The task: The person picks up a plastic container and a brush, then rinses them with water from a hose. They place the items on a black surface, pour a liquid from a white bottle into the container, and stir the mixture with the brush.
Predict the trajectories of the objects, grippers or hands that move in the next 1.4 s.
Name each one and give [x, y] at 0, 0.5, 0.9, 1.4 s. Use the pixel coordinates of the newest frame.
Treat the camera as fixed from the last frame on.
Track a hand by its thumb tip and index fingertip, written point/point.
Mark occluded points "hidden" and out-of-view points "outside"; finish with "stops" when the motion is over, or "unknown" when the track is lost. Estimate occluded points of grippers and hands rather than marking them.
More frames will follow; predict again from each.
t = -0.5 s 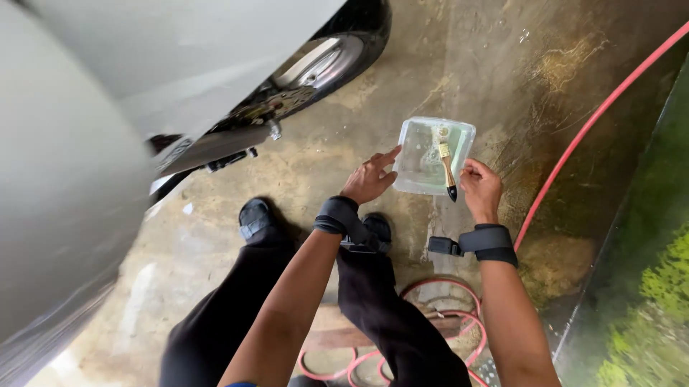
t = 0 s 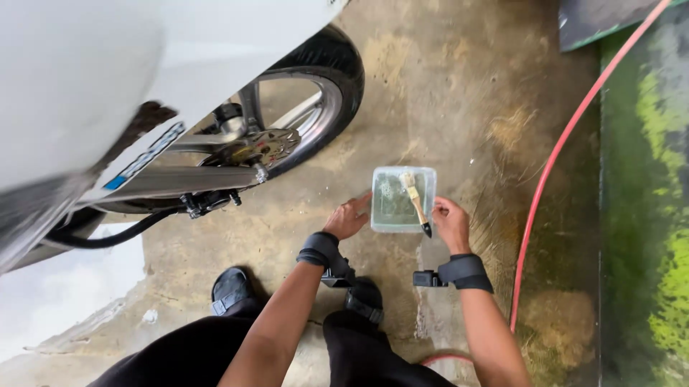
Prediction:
wooden paintbrush with black tip: [416, 201] [416, 225] [419, 253] [421, 287]
left hand: [367, 216]/[371, 189] [358, 227]/[370, 204] [335, 260]/[347, 226] [297, 330]/[318, 303]
right hand: [434, 209]/[435, 199] [419, 221]/[431, 220] [424, 212]/[430, 203] [438, 209]/[444, 197]

